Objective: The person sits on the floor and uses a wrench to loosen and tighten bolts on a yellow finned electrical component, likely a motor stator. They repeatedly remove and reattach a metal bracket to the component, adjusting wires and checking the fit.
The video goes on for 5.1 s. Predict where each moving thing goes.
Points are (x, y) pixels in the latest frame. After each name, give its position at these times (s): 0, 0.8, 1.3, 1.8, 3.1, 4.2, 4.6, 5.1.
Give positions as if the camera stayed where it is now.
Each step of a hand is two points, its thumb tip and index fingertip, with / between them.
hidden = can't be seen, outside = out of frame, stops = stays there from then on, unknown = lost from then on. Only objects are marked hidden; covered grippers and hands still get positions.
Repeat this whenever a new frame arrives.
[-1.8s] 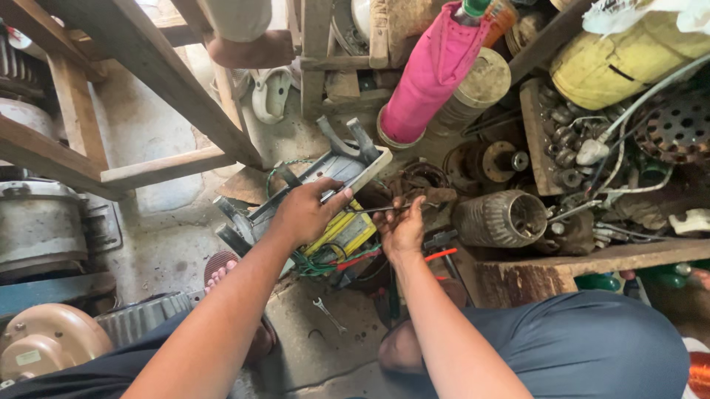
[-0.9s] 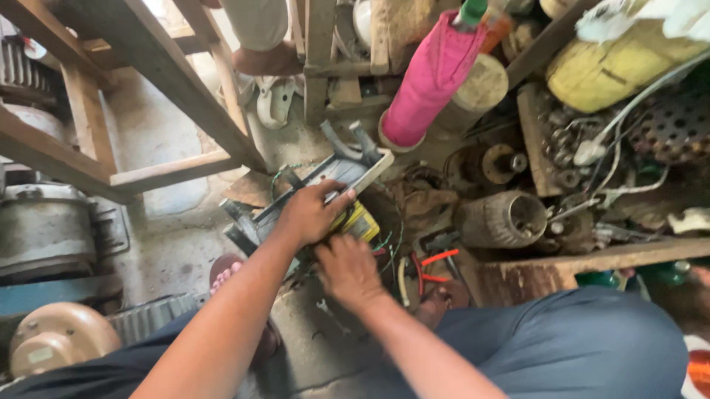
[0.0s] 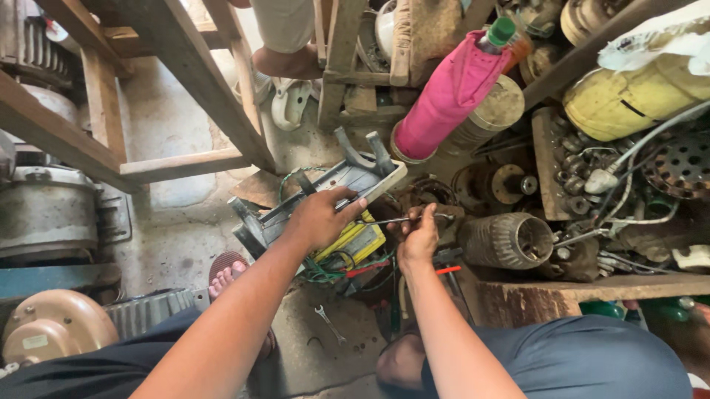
T-handle socket wrench: (399, 219) (395, 226) (430, 218) (422, 228) stops
right hand: (435, 206)/(415, 216) (395, 214)/(386, 227) (420, 207)/(428, 215) (350, 222)/(360, 213) (350, 220)/(359, 218) stops

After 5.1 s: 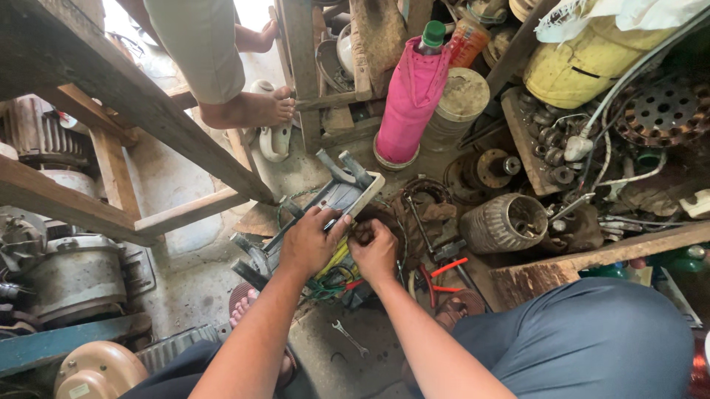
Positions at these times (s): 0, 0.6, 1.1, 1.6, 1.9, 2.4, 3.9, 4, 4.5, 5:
grey plastic stool-like base with legs: (314, 216) (316, 217) (315, 216) (314, 225) (313, 225) (317, 227) (324, 227) (317, 225) stops
small steel spanner: (332, 223) (326, 224) (319, 225) (314, 217) (311, 214) (321, 209) (316, 194) (309, 184) (339, 206) (350, 162)
left hand: (348, 219)/(338, 213) (343, 220)/(333, 214) (334, 221)/(331, 213) (311, 207)/(310, 203) (320, 224)/(318, 218) (332, 219)/(332, 202) (324, 201)/(323, 187) (317, 195)/(316, 182) (354, 226)/(354, 194) (364, 187)/(343, 150)
right hand: (349, 234)/(360, 233) (338, 229)/(354, 225) (330, 231)/(344, 228) (347, 234)/(354, 233) (355, 228)/(354, 228) (347, 240)/(353, 233) (373, 220)/(371, 224) (391, 216)/(383, 217) (367, 205)/(348, 214) (349, 304)/(353, 308)

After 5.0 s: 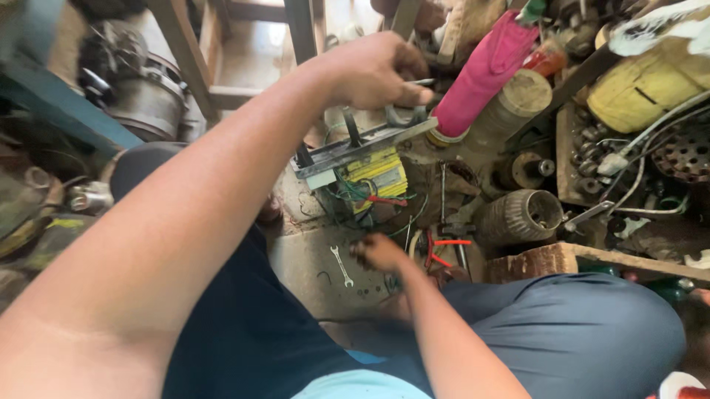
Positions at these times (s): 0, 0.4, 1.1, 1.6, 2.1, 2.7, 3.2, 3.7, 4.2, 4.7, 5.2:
grey plastic stool-like base with legs: (364, 144) (364, 144) (364, 144) (355, 148) (336, 135) (335, 132) (348, 134) (355, 142) (355, 142) (355, 142) (340, 149)
yellow finned motor stator with wires: (375, 180) (375, 180) (375, 180) (367, 189) (351, 177) (348, 179) (373, 174) (374, 174) (374, 174) (374, 174) (368, 189)
small steel spanner: (419, 82) (469, 82) (389, 127) (354, 147) (334, 131) (329, 120) (342, 132) (354, 178) (358, 228) (362, 275) (362, 275)
left hand: (424, 102)/(415, 75) (497, 115)/(480, 100) (380, 148)/(365, 143) (347, 178)/(339, 151) (329, 154)/(318, 142) (330, 142)/(314, 131) (346, 155)/(327, 141) (352, 182)/(361, 197) (338, 215)/(315, 201) (358, 214)/(328, 183) (353, 181)/(335, 156)
right hand: (345, 244)/(346, 253) (368, 293)/(374, 284) (379, 225)/(386, 225) (373, 224)/(368, 227) (341, 204)/(367, 214) (355, 200)/(360, 213) (360, 204)/(366, 194) (390, 187)/(391, 188) (345, 253)/(343, 252) (397, 208)/(411, 187) (369, 215)/(373, 225)

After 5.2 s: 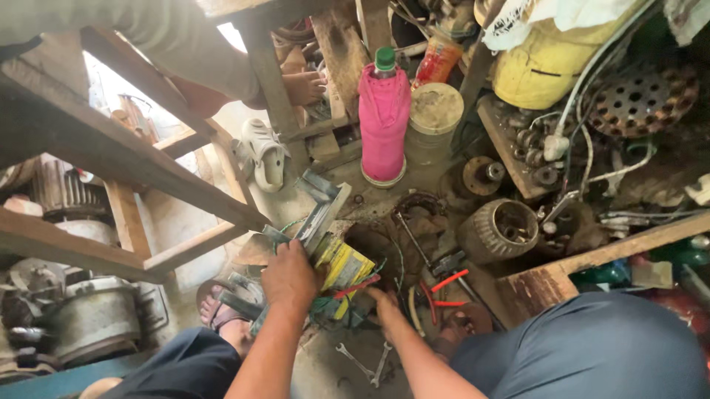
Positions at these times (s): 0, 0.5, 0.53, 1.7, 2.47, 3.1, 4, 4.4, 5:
grey plastic stool-like base with legs: (297, 246) (285, 247) (286, 248) (315, 232) (304, 244) (275, 268) (304, 260) (311, 270) (311, 271)
yellow finned motor stator with wires: (343, 275) (329, 278) (329, 277) (332, 298) (338, 305) (342, 306) (331, 263) (350, 277) (353, 274)
left hand: (328, 266)/(298, 252) (301, 252)/(283, 249) (299, 250)/(280, 248) (302, 263)/(291, 274) (303, 274)/(290, 268) (227, 291)/(240, 273) (310, 253)/(306, 236) (300, 259)/(321, 254) (307, 259)/(329, 264)
right hand: (363, 279)/(375, 279) (353, 272)/(336, 273) (351, 274)/(337, 274) (386, 315)/(393, 280) (373, 354)/(386, 313) (398, 357)/(398, 341) (364, 331)/(359, 291) (358, 357)/(351, 314) (368, 368)/(354, 322)

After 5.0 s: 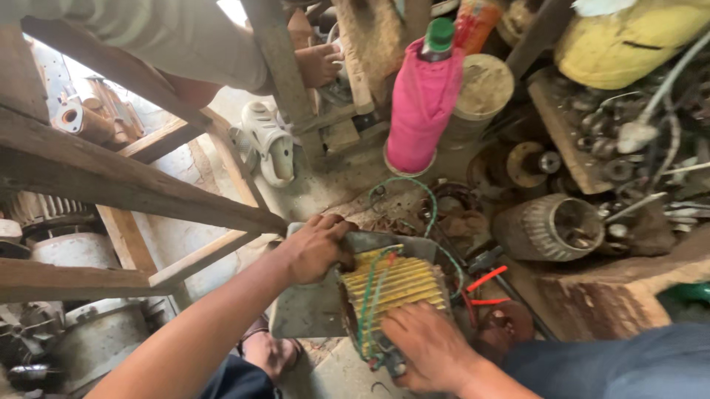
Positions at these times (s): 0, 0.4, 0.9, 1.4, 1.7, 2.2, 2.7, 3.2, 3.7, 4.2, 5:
grey plastic stool-like base with legs: (338, 283) (334, 284) (331, 287) (332, 284) (332, 283) (341, 283) (341, 283) (341, 283) (341, 283) (315, 266) (328, 315)
yellow finned motor stator with wires: (394, 294) (388, 290) (385, 292) (377, 285) (372, 283) (387, 291) (415, 302) (405, 288) (419, 305) (406, 306) (414, 397)
left hand: (329, 263)/(353, 266) (349, 266)/(372, 271) (349, 268)/(365, 269) (353, 266)/(365, 263) (348, 265)/(361, 262) (403, 274)/(371, 264) (384, 250)/(382, 247) (359, 230)/(356, 221) (384, 339)/(383, 330) (325, 220)/(308, 191) (330, 314)/(301, 314)
right hand: (405, 378)/(388, 331) (433, 357)/(424, 338) (436, 390)/(434, 339) (438, 390)/(428, 345) (420, 386)/(423, 345) (398, 390)/(387, 338) (340, 354)/(327, 321) (345, 338)/(328, 293) (358, 335)/(358, 291) (378, 335)/(366, 287) (399, 377)/(391, 349)

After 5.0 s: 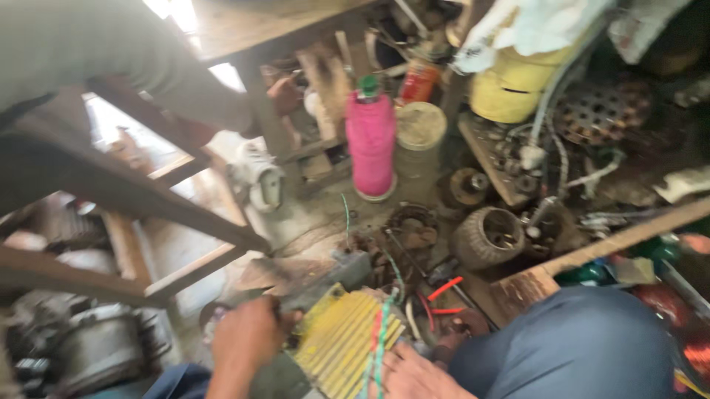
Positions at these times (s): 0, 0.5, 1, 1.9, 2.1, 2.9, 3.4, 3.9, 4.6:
grey plastic stool-like base with legs: (297, 310) (282, 247) (281, 258) (287, 273) (289, 272) (291, 269) (270, 287) (217, 219) (212, 252)
yellow finned motor stator with wires: (346, 344) (324, 294) (319, 276) (327, 277) (326, 274) (324, 272) (318, 282) stops
left hand: (301, 315)/(277, 317) (284, 261)/(266, 266) (288, 301)/(278, 303) (279, 312)/(284, 301) (290, 301)/(284, 306) (290, 296)/(290, 295) (287, 251)/(268, 230) (297, 254)/(274, 246) (310, 236)/(289, 225)
right hand: (364, 378)/(356, 349) (376, 336)/(369, 327) (367, 294)/(357, 293) (318, 312)/(310, 291) (312, 315)/(308, 298) (309, 318)/(310, 296) (386, 366)/(387, 364) (384, 371)/(387, 359) (389, 344)/(388, 342)

